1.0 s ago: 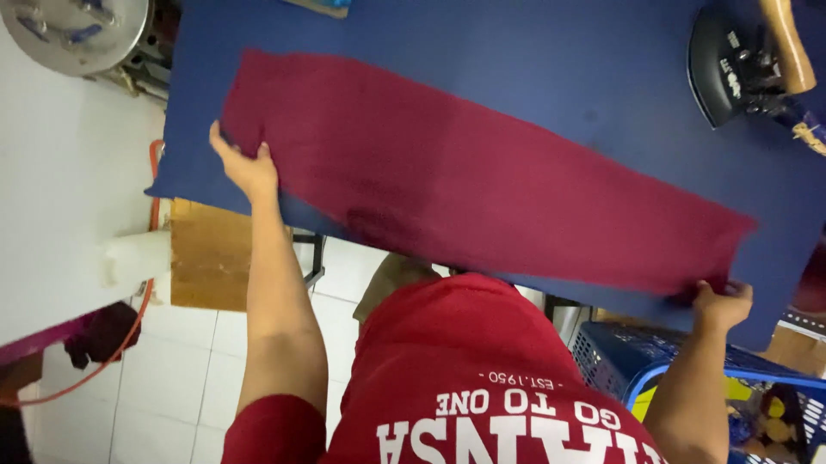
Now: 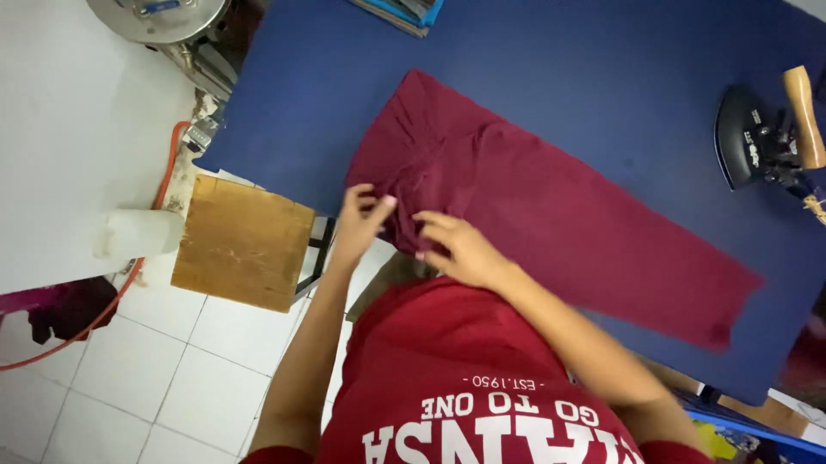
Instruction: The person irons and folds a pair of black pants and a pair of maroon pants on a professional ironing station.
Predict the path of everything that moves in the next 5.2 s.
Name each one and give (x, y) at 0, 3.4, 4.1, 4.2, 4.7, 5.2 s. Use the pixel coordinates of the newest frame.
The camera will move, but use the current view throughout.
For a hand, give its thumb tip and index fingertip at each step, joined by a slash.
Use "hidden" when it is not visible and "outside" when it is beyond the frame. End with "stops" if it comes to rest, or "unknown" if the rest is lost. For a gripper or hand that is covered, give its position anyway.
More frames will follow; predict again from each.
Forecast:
maroon pants: (542, 213) outside (787, 430) (821, 448) outside (706, 457)
right hand: (426, 255)/(420, 237) outside outside outside outside outside

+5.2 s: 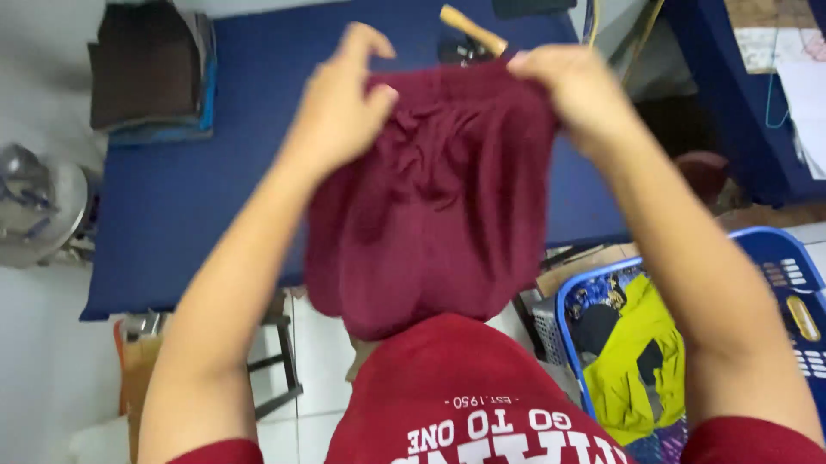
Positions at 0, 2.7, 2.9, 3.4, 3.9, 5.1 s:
maroon pants: (429, 206) outside (489, 125) (403, 192) (375, 181) (364, 183)
left hand: (388, 84)/(385, 57) outside (319, 78)/(331, 83) (196, 184)/(207, 186) (194, 177)/(196, 169) (198, 233)/(187, 236)
right hand: (516, 63)/(528, 74) outside (421, 186)/(412, 172) (237, 264)/(224, 251) (423, 181)/(413, 173) (481, 127)/(475, 110)

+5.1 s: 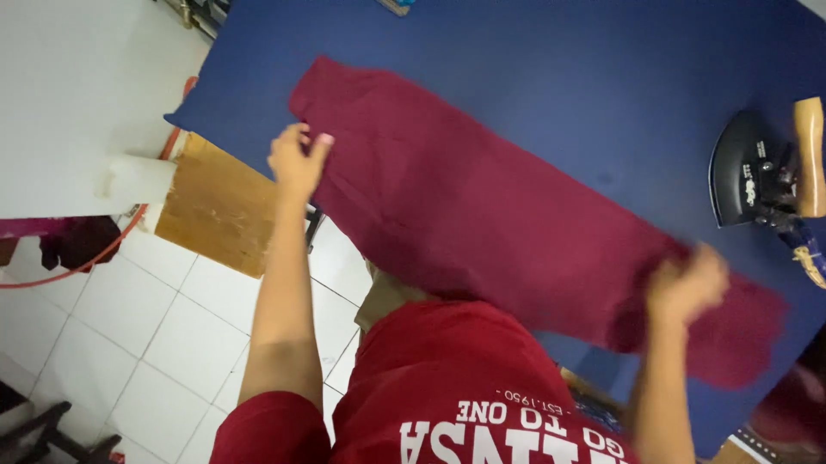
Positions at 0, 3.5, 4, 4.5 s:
maroon pants: (510, 219) outside outside (406, 186)

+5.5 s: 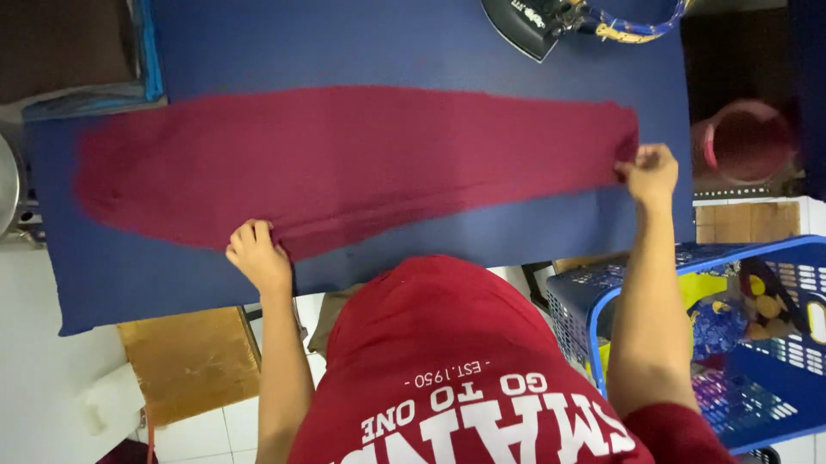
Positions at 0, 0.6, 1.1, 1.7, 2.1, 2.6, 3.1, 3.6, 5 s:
maroon pants: (348, 161) (359, 171) (348, 185) (363, 194) (375, 197) (358, 198) (333, 127) (347, 198) (348, 198)
left hand: (276, 246)/(273, 229) (239, 274)/(231, 250) (250, 275)/(241, 265) (217, 154)/(225, 123) (167, 139)/(168, 137) (169, 153)/(172, 116) outside (131, 299)/(135, 291) (279, 215)/(270, 200)
right hand: (613, 162)/(633, 154) (640, 154)/(643, 164) (602, 206)/(626, 190) (589, 183)/(594, 171) (640, 164)/(647, 162) (595, 141)/(604, 122) (694, 108)/(693, 113) (615, 182)/(612, 179) (593, 124)/(597, 109)

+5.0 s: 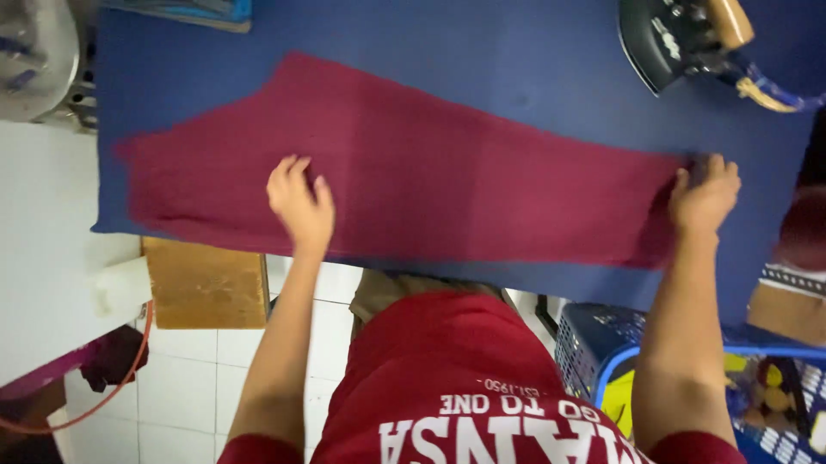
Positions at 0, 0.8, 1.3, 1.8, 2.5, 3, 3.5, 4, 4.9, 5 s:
black steam iron with wooden handle: (674, 39) (674, 39) (674, 39) (660, 28) (495, 222) (398, 192) (285, 137) (313, 143) (437, 172) (471, 164)
left hand: (337, 184)/(333, 166) (391, 262)/(410, 246) (508, 208)/(519, 156) (519, 215)/(532, 152) (332, 127)/(331, 94) (161, 152)/(129, 132) (152, 210)/(131, 198) (142, 211)/(131, 194) (152, 206)/(139, 192) (159, 199)/(143, 185)
right hand: (683, 176)/(694, 163) (669, 184)/(682, 167) (654, 202)/(686, 181) outside (483, 240)/(506, 208) (372, 203)/(407, 191) (253, 141)/(293, 140) (288, 140)/(331, 140) (427, 154)/(459, 166) (459, 139)/(489, 154)

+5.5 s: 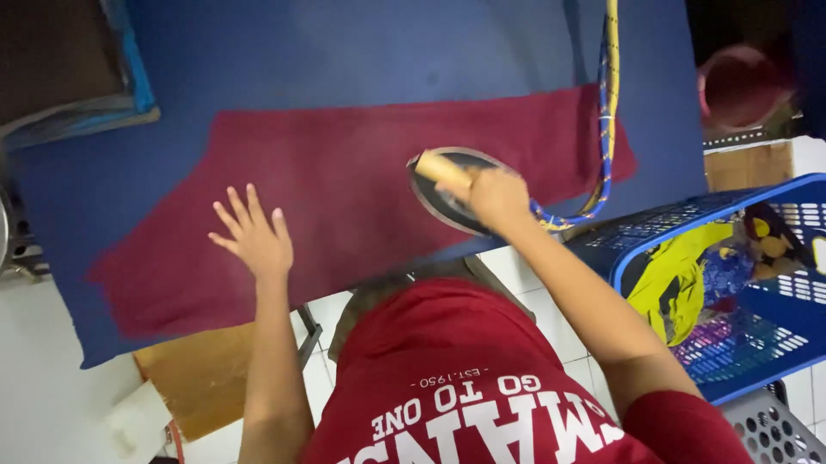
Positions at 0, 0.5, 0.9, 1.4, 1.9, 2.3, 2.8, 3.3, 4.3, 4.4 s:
maroon pants: (361, 200) (361, 200) (361, 200) (350, 198) (238, 75) (403, 166) (402, 180) (405, 174) stops
black steam iron with wooden handle: (461, 188) (606, 122) outside outside outside outside outside outside (537, 152) (538, 164)
left hand: (275, 213)/(249, 188) (281, 211)/(252, 186) (236, 157)/(216, 140) (126, 215)/(128, 198) (47, 363)/(32, 329) (331, 305)/(338, 274) (330, 287)/(306, 289) (356, 241)/(334, 224) (354, 153)/(339, 120) (331, 178)/(306, 153)
right hand: (453, 188)/(471, 182) (603, 105)/(623, 117) (572, 17)/outside (599, 65)/(612, 48) outside (690, 118)/(682, 108) (671, 151)/(695, 145) (617, 64)/(652, 29) (542, 169)/(551, 147) (543, 180)/(557, 163)

